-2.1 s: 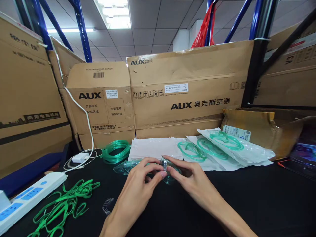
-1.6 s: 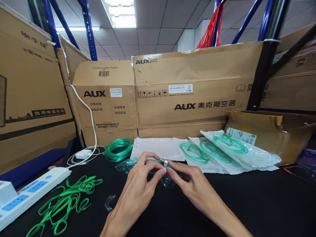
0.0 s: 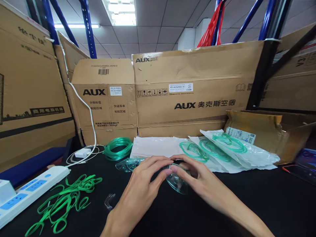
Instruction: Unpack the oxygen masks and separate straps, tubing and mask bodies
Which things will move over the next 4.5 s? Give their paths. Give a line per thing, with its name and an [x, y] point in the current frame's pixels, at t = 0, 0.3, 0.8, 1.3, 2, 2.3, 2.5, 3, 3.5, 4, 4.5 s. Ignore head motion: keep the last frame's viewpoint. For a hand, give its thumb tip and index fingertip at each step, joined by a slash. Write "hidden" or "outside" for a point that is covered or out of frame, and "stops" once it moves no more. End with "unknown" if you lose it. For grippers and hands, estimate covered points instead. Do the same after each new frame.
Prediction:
clear green oxygen mask: [178, 179] [176, 175] [181, 180] [182, 183] [179, 187] [177, 188] [177, 189] stops
metal nose clip: [171, 169] [169, 170] [170, 176] [172, 178] [156, 182] [121, 203] [121, 202] [119, 199] [117, 197] [112, 201] hidden
left hand: [170, 171]/[176, 162] [172, 178]/[174, 163] [175, 184]/[176, 171] [174, 188]/[176, 171] [159, 187]/[159, 182] [134, 200]/[129, 202] [122, 206]/[125, 197] unknown
right hand: [171, 165]/[167, 161] [172, 181]/[169, 166] [176, 188]/[170, 175] [176, 183]/[171, 179] [175, 187]/[174, 180] [173, 187]/[172, 185] [171, 188]/[171, 186] stops

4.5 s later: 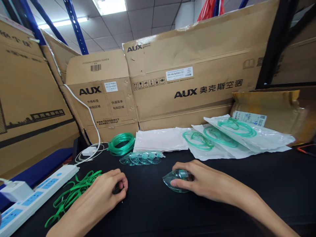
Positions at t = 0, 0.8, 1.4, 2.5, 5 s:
clear green oxygen mask: [178, 180] [173, 161] [163, 157] stops
white and clear plastic pouch: [247, 132] [247, 132] [247, 132] [247, 132] [153, 132]
coiled green tubing: [237, 127] [237, 127] [237, 127] [237, 127] [149, 131]
left hand: [121, 187]/[124, 192] [142, 157]/[143, 158] [151, 157]/[152, 152] [151, 157]/[156, 149] [133, 139]/[131, 141]
right hand: [173, 180]/[172, 175] [171, 162]/[169, 152] [161, 158]/[159, 149] [167, 141]/[164, 137] unknown

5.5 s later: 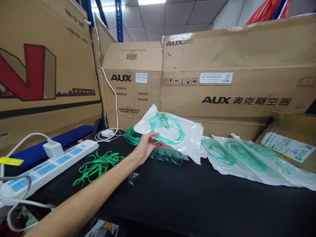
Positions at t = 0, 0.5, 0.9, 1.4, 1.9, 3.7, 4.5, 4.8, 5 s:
white and clear plastic pouch: [170, 132] [171, 131] [169, 130] [171, 130] [183, 143] [178, 141] stops
coiled green tubing: [167, 129] [168, 128] [166, 128] [168, 129] [182, 141] hidden [199, 207] [204, 209] [208, 208]
clear green oxygen mask: [163, 121] [163, 120] [163, 120] [164, 119] [181, 131] hidden [187, 183] [179, 192] [185, 198]
green elastic strap: hidden hidden hidden hidden hidden hidden [196, 177] [192, 195] [187, 198]
left hand: [159, 133]/[156, 135] [160, 133]/[157, 135] [161, 133]/[157, 135] [161, 133]/[158, 134] [163, 130]/[163, 130] [191, 142]/[189, 139] [210, 169]/[208, 171] [204, 175]/[201, 187] [206, 186]/[200, 199]

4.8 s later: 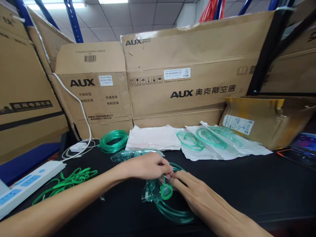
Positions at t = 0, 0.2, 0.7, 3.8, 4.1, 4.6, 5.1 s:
coiled green tubing: [175, 201] [177, 199] [177, 198] [112, 136] stops
clear green oxygen mask: [155, 190] [160, 195] [158, 194] [141, 185] [141, 185] [152, 176] [160, 160]
green elastic strap: [166, 190] [162, 194] [155, 196] [147, 191] [147, 191] [154, 197] [148, 174]
left hand: [172, 168]/[172, 179] [174, 178]/[172, 191] [167, 180]/[168, 200] [98, 140]/[111, 133] [121, 160]/[126, 153] [142, 185]/[157, 157] [151, 159]/[152, 157]
right hand: [181, 190]/[167, 187] [183, 186]/[171, 187] [177, 184]/[177, 193] [122, 139]/[119, 136] [136, 158]/[131, 157] [151, 168]/[152, 162] [156, 164]/[154, 153]

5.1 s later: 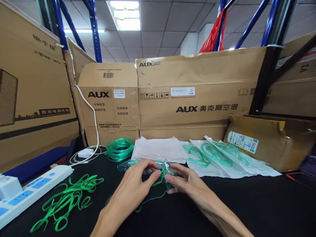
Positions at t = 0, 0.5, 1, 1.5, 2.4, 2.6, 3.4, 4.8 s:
clear green oxygen mask: [166, 172] [168, 174] [170, 174] [175, 170] [174, 176] [179, 172] [188, 163] [184, 179]
green elastic strap: [156, 186] [147, 199] [149, 198] [164, 207] [167, 208] [168, 211] [165, 207] [92, 177]
metal nose clip: [166, 165] [166, 164] [167, 163] [172, 160] hidden hidden hidden hidden
left hand: [159, 171]/[160, 170] [165, 175]/[161, 181] [159, 172]/[158, 179] [153, 166]/[153, 164] [163, 178]/[161, 182] [166, 182]/[163, 186] [163, 181]/[160, 187] [93, 178]/[91, 167]
right hand: [165, 176]/[161, 165] [165, 177]/[163, 165] [169, 177]/[166, 163] [175, 172]/[172, 160] [166, 174]/[167, 176] [171, 169]/[171, 170] [182, 162]/[179, 163] [173, 176]/[173, 176]

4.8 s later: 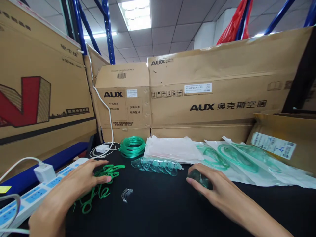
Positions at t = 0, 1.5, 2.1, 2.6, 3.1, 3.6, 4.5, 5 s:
clear green oxygen mask: [199, 181] [181, 181] [181, 184] [181, 178] [176, 178] [185, 187] [186, 181] [184, 196]
green elastic strap: [110, 171] [116, 168] stops
metal nose clip: hidden [178, 181] [179, 178] [178, 170] [175, 169] [180, 175] [177, 177] [156, 177]
left hand: [111, 172]/[108, 162] [180, 177]/[180, 169] [180, 178]/[182, 173] [179, 172]/[180, 177] [175, 170]/[177, 176] [182, 177]/[182, 169] [181, 185]/[181, 172] [160, 183]/[160, 177]
right hand: [188, 177]/[187, 177] [184, 177]/[177, 165] [181, 177]/[173, 168] [179, 171]/[174, 161] [176, 174]/[171, 163] [182, 171]/[174, 176] [186, 184]/[180, 171] [187, 204]/[180, 185]

